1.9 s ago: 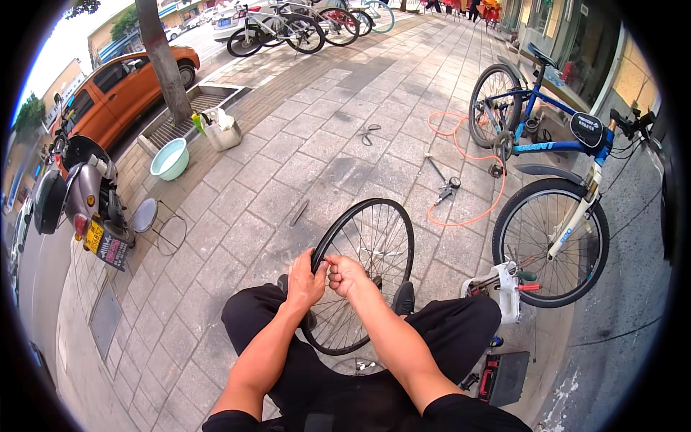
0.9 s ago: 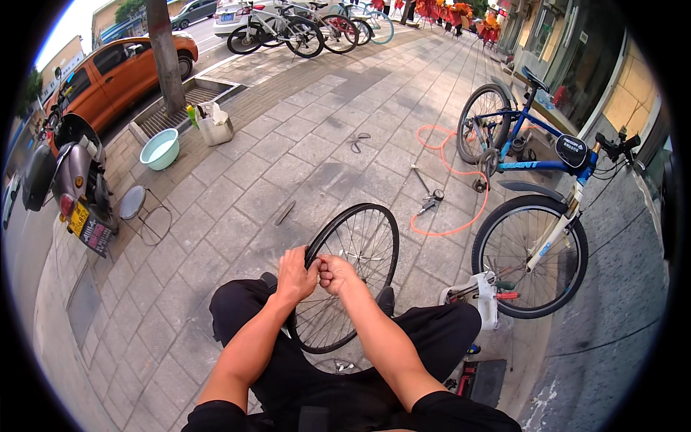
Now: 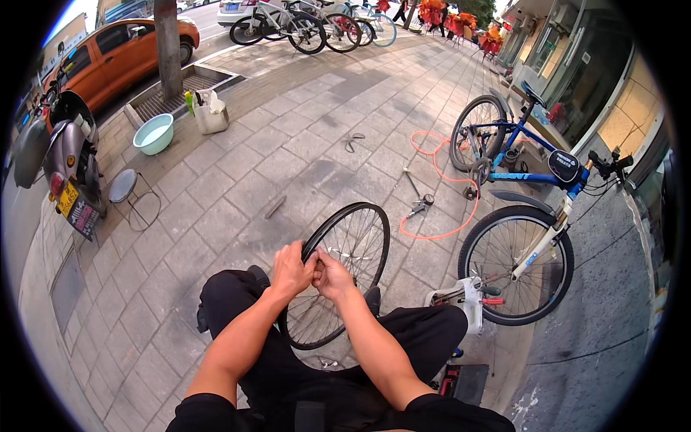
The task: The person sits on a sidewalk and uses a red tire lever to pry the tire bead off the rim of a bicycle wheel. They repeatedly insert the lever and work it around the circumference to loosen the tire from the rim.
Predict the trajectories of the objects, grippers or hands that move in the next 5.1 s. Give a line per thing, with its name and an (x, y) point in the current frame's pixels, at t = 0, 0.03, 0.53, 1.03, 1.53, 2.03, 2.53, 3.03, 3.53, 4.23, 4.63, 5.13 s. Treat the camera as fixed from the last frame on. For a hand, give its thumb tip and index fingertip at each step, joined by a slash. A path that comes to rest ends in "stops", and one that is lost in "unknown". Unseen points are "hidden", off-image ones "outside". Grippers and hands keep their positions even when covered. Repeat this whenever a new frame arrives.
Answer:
left hand: (314, 256)/(303, 243) (315, 257)/(304, 244) (313, 254)/(301, 241) (299, 239)/(299, 248) (292, 237)/(293, 250) (295, 237)/(298, 249) (310, 240)/(308, 250) (315, 244)/(312, 239) (323, 253)/(316, 238) (318, 258)/(307, 242) stops
right hand: (319, 249)/(318, 257) (319, 248)/(317, 256) (324, 249)/(314, 256) (316, 243)/(312, 250) (322, 255)/(317, 257) (311, 263)/(306, 257) (322, 259)/(313, 260) (319, 259)/(313, 262) (318, 251)/(321, 256) (324, 252)/(317, 259) stops

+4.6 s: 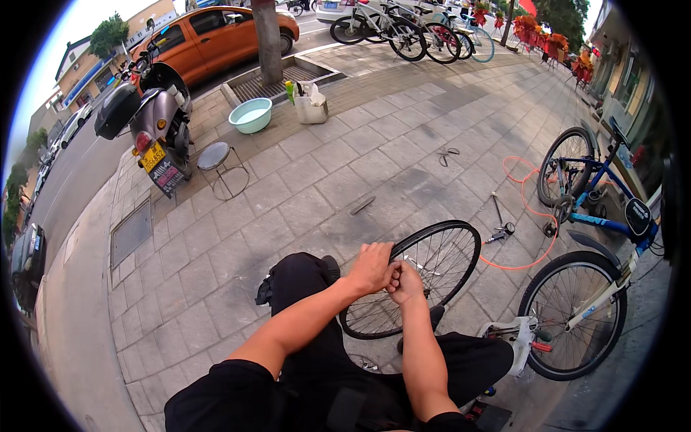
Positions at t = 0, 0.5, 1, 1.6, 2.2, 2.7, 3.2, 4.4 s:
small red lever tool: hidden hidden hidden hidden hidden (387, 249) (371, 257) hidden
left hand: (395, 264)/(390, 245) (396, 264)/(388, 245) (398, 264)/(393, 244) (396, 262)/(388, 241) (398, 257)/(388, 243) (371, 238)/(375, 241) (369, 233)/(374, 242) (387, 253)/(384, 239)
right hand: (398, 259)/(396, 266) (400, 259)/(395, 265) (401, 260)/(397, 263) (400, 257)/(392, 259) (395, 267)/(393, 259) (393, 249)/(387, 247) (377, 259)/(373, 254) (390, 263)/(380, 257)

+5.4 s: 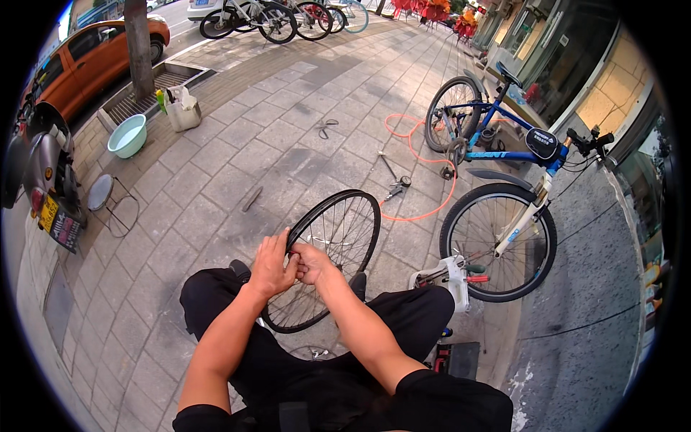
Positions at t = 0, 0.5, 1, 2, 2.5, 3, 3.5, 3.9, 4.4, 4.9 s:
small red lever tool: hidden hidden hidden hidden hidden hidden (292, 234) (291, 233) (289, 251) (277, 248)
left hand: (293, 256)/(286, 228) (291, 253)/(285, 229) (295, 253)/(286, 228) (297, 249)/(288, 227) (296, 250)/(284, 229) (296, 248)/(285, 227) (283, 251)/(273, 228) (274, 247)/(268, 227) stops
right hand: (289, 243)/(290, 249) (296, 242)/(293, 253) (298, 243)/(295, 253) (299, 242)/(297, 251) (300, 239)/(297, 250) (301, 240)/(297, 249) (297, 224)/(292, 233) (302, 228)/(298, 235) (298, 246)/(293, 250) (285, 248)/(279, 245)

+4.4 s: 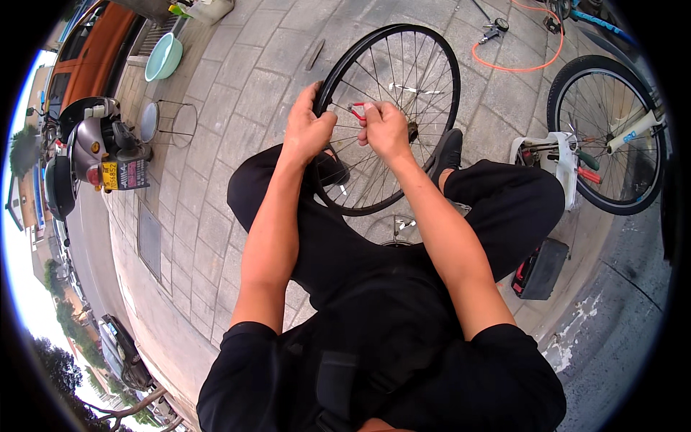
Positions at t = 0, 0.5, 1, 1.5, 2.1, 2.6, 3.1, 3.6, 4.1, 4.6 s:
black spoked bicycle wheel rim: (385, 119) (387, 121) (381, 123) (382, 130) (381, 138) stops
small red lever tool: (357, 110) (341, 110) (354, 104) hidden hidden hidden hidden hidden hidden hidden
left hand: (328, 114)/(322, 90) (331, 115)/(321, 90) (343, 109)/(329, 86) (360, 108)/(346, 84) (366, 109)/(352, 91) (367, 105)/(351, 95) (365, 108)/(347, 97) (362, 108)/(344, 98) (364, 103)/(345, 98) (368, 102)/(349, 94)
right hand: (368, 102)/(364, 108) (350, 108)/(343, 105) (361, 100)/(349, 103) (364, 95)/(371, 101) (370, 94)/(379, 100) (367, 94)/(376, 100) (376, 111)/(369, 100) (368, 108)/(359, 107) (370, 101)/(364, 114) (367, 117)/(369, 105)

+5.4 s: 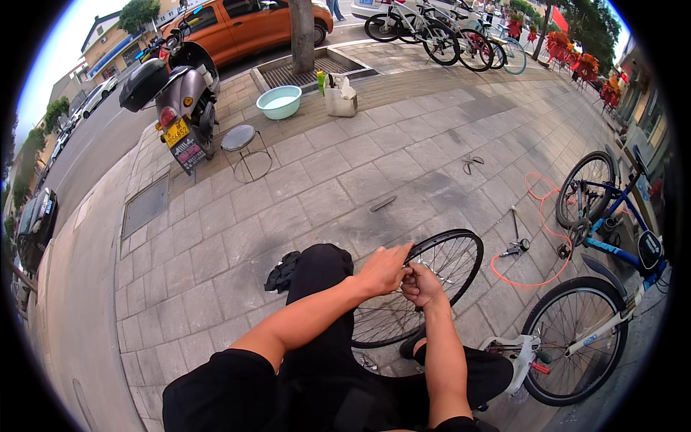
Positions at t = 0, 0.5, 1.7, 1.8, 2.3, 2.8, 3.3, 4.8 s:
small red lever tool: hidden hidden hidden hidden (408, 251) (419, 259) (392, 253) hidden
left hand: (407, 270)/(410, 244) (411, 261)/(403, 251) (408, 256)/(397, 252) (409, 257)/(397, 251) (396, 257)/(394, 234) (385, 251)/(389, 231) (384, 254)/(383, 231) (415, 264)/(406, 253)
right hand: (411, 262)/(410, 273) (401, 276)/(411, 264) (400, 276)/(411, 257) (400, 275)/(411, 257) (414, 248)/(406, 256) (422, 257)/(415, 262) (399, 256)/(393, 254) (421, 262)/(414, 264)

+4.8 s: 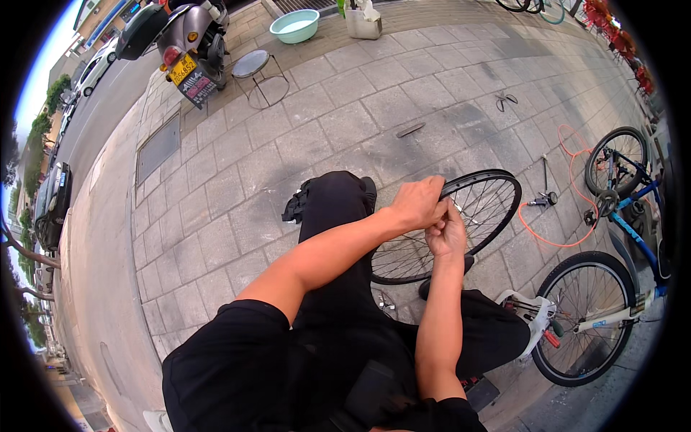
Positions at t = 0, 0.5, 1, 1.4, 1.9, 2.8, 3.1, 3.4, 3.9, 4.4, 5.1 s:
small red lever tool: hidden (434, 197) (431, 196) (429, 194) (435, 186) (423, 187) (426, 188) (429, 190) hidden hidden (437, 198)
left hand: (445, 200)/(436, 187) (433, 193)/(427, 173) (431, 193)/(426, 174) (432, 194)/(429, 175) (417, 199)/(418, 174) (414, 187)/(418, 163) (423, 190)/(423, 165) (428, 190)/(427, 167) (435, 202)/(436, 177) (434, 195)/(421, 185) (439, 193)/(428, 172)
right hand: (451, 198)/(443, 201) (440, 194)/(429, 196) (434, 192)/(426, 196) (433, 192)/(427, 193) (445, 181)/(435, 185) (430, 192)/(424, 184) (430, 194)/(423, 186) (436, 193)/(428, 188) (444, 190)/(441, 195) (443, 195)/(432, 195) (442, 190)/(430, 197)

